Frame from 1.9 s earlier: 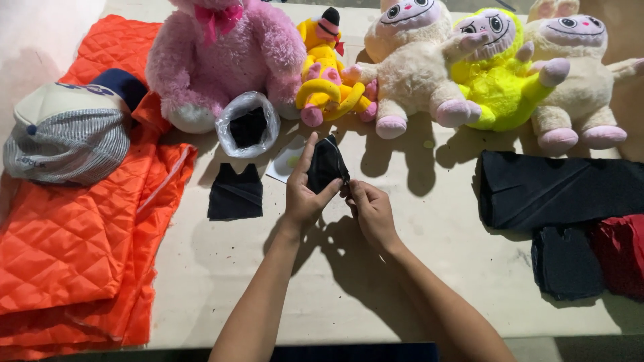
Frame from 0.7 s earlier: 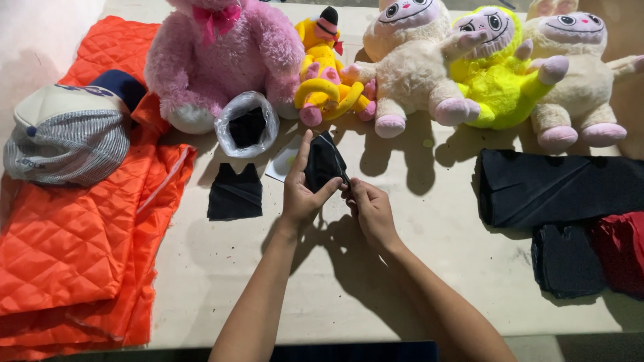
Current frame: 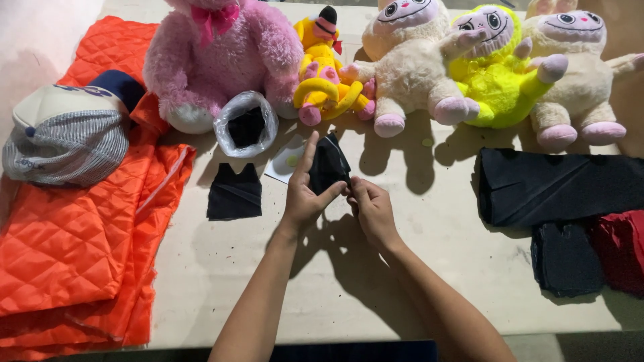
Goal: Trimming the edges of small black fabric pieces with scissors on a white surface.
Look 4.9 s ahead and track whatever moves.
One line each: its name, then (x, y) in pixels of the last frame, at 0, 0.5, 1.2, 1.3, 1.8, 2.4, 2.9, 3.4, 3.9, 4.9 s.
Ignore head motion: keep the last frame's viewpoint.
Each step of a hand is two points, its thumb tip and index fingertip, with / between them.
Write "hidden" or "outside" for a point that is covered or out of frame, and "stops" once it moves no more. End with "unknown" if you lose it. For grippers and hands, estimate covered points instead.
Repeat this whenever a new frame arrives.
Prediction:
black fabric piece with paper template: (328, 165) (329, 166) (334, 168) (337, 169) (335, 169) (329, 165) (327, 165) (330, 166) (328, 165) (340, 182)
small black thread scissors: (349, 185) (351, 185) (355, 185) (358, 184) (359, 184) (350, 184) (350, 181) (351, 185) (350, 185) (366, 168)
left hand: (342, 182)/(311, 130) (340, 183)/(310, 132) (349, 191)/(323, 132) (351, 192)/(325, 133) (348, 186)/(317, 130) (345, 183)/(310, 131) (345, 183)/(307, 130) (346, 186)/(313, 130) (343, 184)/(310, 130) (338, 174)/(335, 151)
right hand: (356, 176)/(345, 197) (357, 176)/(347, 197) (361, 175)/(354, 197) (362, 175)/(355, 198) (364, 175)/(354, 197) (357, 177)/(347, 198) (360, 178)/(348, 198) (356, 178)/(347, 200) (356, 178)/(345, 199) (348, 173)/(351, 171)

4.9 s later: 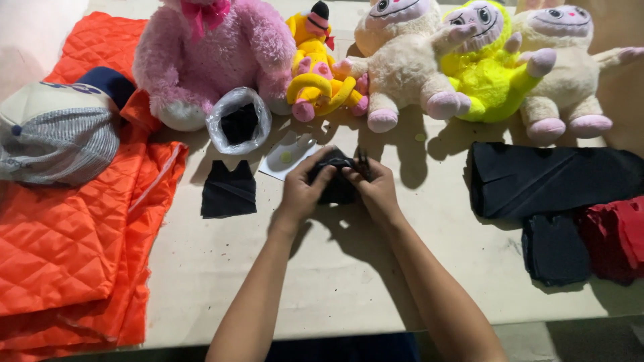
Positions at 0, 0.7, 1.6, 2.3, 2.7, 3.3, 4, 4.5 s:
black fabric piece with paper template: (336, 177) (320, 169) (312, 156) (304, 160) (308, 159) (304, 158) (309, 158) (310, 156)
small black thread scissors: (362, 163) (362, 152) (354, 145) (329, 165) (329, 163) (327, 164) (329, 163) (332, 171)
left hand: (335, 168)/(331, 146) (309, 153)/(321, 137) (327, 155)/(318, 130) (313, 151)/(297, 125) (322, 159)/(306, 128) (311, 147)/(296, 124) (316, 151)/(301, 130) (321, 156)/(299, 126)
right hand: (344, 168)/(348, 165) (346, 162)/(343, 158) (342, 152)/(336, 144) (335, 169)/(327, 161) (336, 167)/(324, 161) (333, 167)/(331, 163) (337, 156)/(325, 171) (337, 157)/(328, 174)

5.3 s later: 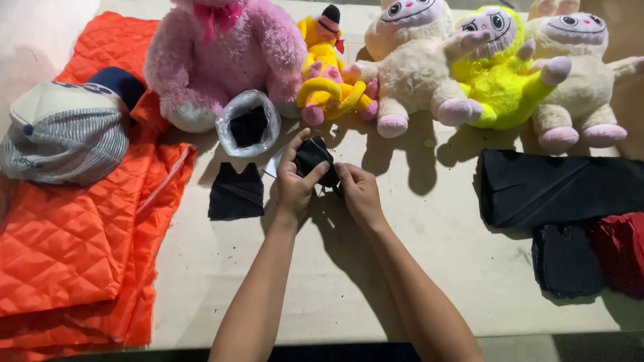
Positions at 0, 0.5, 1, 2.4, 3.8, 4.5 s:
left hand: (329, 163)/(306, 128) (329, 163)/(304, 127) (329, 165)/(304, 127) (329, 167)/(303, 125) (332, 177)/(314, 129) (330, 181)/(317, 130)

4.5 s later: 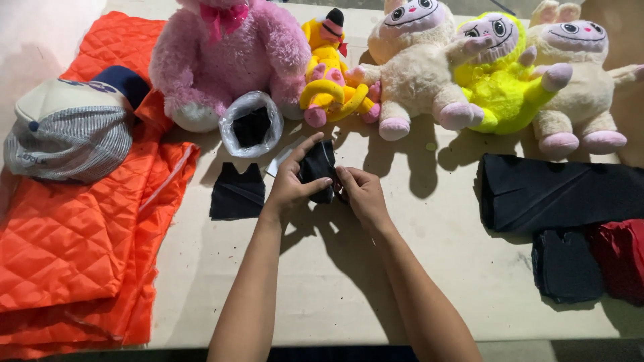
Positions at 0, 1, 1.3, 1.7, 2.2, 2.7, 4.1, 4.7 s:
left hand: (332, 182)/(319, 132) (334, 187)/(322, 135) (330, 184)/(317, 134) (326, 168)/(317, 143) (321, 164)/(315, 144) (330, 173)/(324, 144) (339, 183)/(329, 141) (343, 186)/(334, 143)

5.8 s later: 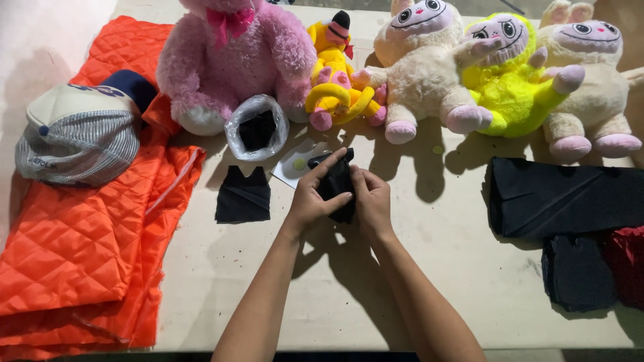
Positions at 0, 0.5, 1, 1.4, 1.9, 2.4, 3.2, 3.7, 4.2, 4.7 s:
black fabric piece with paper template: (336, 185) (336, 186) (337, 186) (337, 186) (336, 189) (343, 190) (339, 197) (337, 198) (332, 191) (338, 194)
small black thread scissors: (354, 179) (355, 178) (355, 179) (354, 177) (374, 164) (380, 168) (379, 173) (372, 170) (354, 178) (360, 182)
left hand: (353, 195)/(344, 147) (353, 197)/(345, 147) (355, 198)/(345, 148) (354, 197)/(343, 146) (353, 201)/(343, 151) (333, 176)/(335, 154) (334, 179)/(347, 179) (349, 182)/(351, 172) (339, 175)/(335, 156) (349, 187)/(350, 166)
right hand: (355, 167)/(348, 185) (354, 164)/(347, 184) (354, 165)/(349, 184) (354, 165)/(349, 183) (367, 159)/(359, 154) (358, 170)/(362, 172) (355, 175)/(356, 177) (365, 177)/(363, 166) (357, 180)/(353, 178) (360, 175)/(356, 185)

